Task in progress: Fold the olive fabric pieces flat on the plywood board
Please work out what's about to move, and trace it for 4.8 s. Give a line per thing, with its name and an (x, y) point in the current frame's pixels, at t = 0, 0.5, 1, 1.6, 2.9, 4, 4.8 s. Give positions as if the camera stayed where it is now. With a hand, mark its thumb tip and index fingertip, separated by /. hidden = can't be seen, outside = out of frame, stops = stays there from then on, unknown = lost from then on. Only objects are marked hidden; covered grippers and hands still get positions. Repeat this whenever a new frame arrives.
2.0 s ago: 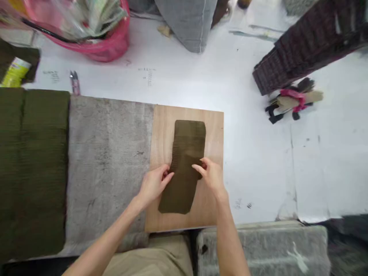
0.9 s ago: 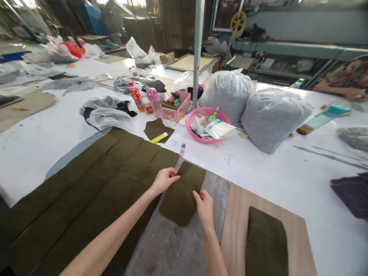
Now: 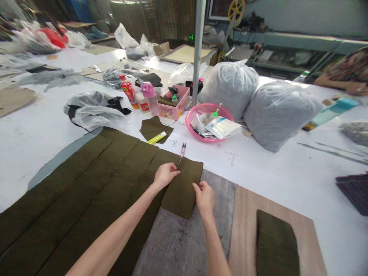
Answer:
olive fabric piece: (278, 245) (278, 245) (278, 245) (278, 245) (278, 245) (278, 245) (285, 274)
left hand: (179, 172)/(176, 173) (179, 172)/(175, 173) (179, 171)/(176, 172) (179, 171)/(176, 172) (176, 176)/(180, 167) outside outside
right hand: (196, 183)/(196, 190) (196, 184)/(198, 183) (197, 182)/(199, 181) (197, 184)/(200, 180) (182, 195)/(188, 181) outside outside

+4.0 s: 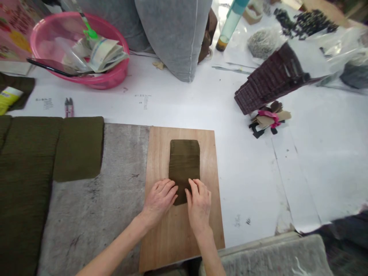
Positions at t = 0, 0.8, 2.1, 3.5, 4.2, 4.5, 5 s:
olive fabric piece: (185, 169) (186, 172) (187, 179) stops
left hand: (175, 194)/(179, 188) (176, 201)/(179, 199) (177, 190)/(177, 192) (175, 188)/(169, 197) (174, 186)/(169, 197) (173, 186)/(168, 196) (172, 186)/(167, 190)
right hand: (189, 193)/(189, 184) (194, 181)/(191, 176) (195, 192)/(194, 192) (194, 192)/(198, 203) (195, 191)/(197, 201) (194, 191)/(196, 202) (197, 175)/(197, 169)

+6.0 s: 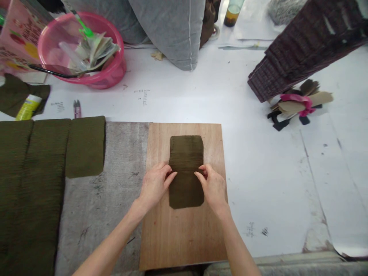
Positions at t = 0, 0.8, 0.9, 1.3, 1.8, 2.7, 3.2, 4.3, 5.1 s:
left hand: (175, 172)/(169, 178) (175, 171)/(169, 177) (175, 171)/(169, 177) (175, 172)/(170, 176) (174, 171)/(171, 166) (176, 177)/(176, 175) (175, 177)/(171, 180) (175, 176)/(169, 178) (173, 171)/(175, 162)
right hand: (197, 171)/(199, 170) (197, 172)/(202, 169) (197, 172)/(202, 168) (200, 172)/(200, 166) (199, 170)/(200, 172) (198, 179)/(199, 183) (198, 174)/(200, 183) (198, 174)/(202, 178) (194, 169)/(195, 162)

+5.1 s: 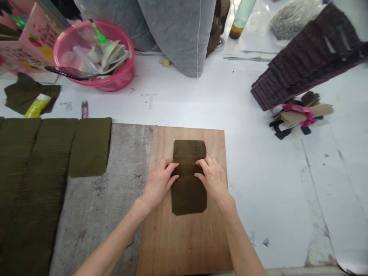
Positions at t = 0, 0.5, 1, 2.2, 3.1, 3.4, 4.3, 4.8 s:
olive fabric piece: (189, 186) (190, 188) (189, 191) (155, 203) (92, 165) (95, 164) (94, 164) (97, 167)
left hand: (176, 175)/(178, 166) (177, 174)/(181, 162) (177, 174)/(180, 172) (141, 188)/(140, 190) (67, 157)/(65, 164) (70, 155)/(69, 162) stops
right hand: (197, 174)/(198, 167) (197, 172)/(198, 169) (198, 177)/(198, 178) (163, 186)/(166, 184) (99, 156)/(105, 163) (105, 156)/(110, 162) (96, 165)/(103, 173) (104, 164)/(108, 175)

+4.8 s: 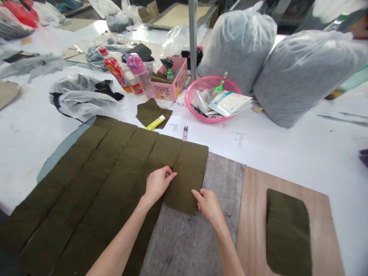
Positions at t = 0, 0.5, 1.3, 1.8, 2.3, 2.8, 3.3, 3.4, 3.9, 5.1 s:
right hand: (194, 190)/(197, 203) (195, 189)/(197, 202) (198, 198)/(203, 198) (292, 250)/(287, 237) outside/(295, 262) outside/(306, 272) outside outside outside outside/(312, 270)

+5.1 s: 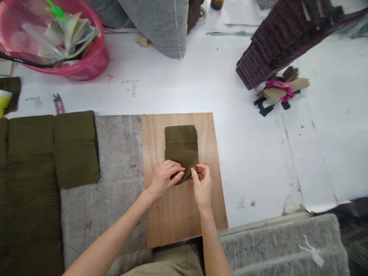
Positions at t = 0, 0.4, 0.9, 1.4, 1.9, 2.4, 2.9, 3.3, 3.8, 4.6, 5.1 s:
left hand: (183, 174)/(184, 171) (186, 177)/(186, 176) (185, 173)/(185, 175) (183, 172)/(183, 175) (177, 167)/(179, 170) (175, 166)/(177, 169) (182, 179)/(183, 179) (178, 172)/(184, 167) (178, 173)/(185, 168) (186, 158)/(179, 166) (186, 157)/(181, 166)
right hand: (194, 169)/(197, 167) (192, 170)/(194, 165) (192, 171)/(195, 166) (189, 176)/(200, 161) (199, 174)/(201, 166) (197, 183)/(196, 174) (197, 173)/(194, 166) (194, 171)/(190, 164) (193, 159)/(196, 159) (190, 191)/(185, 188) (189, 180)/(185, 171)

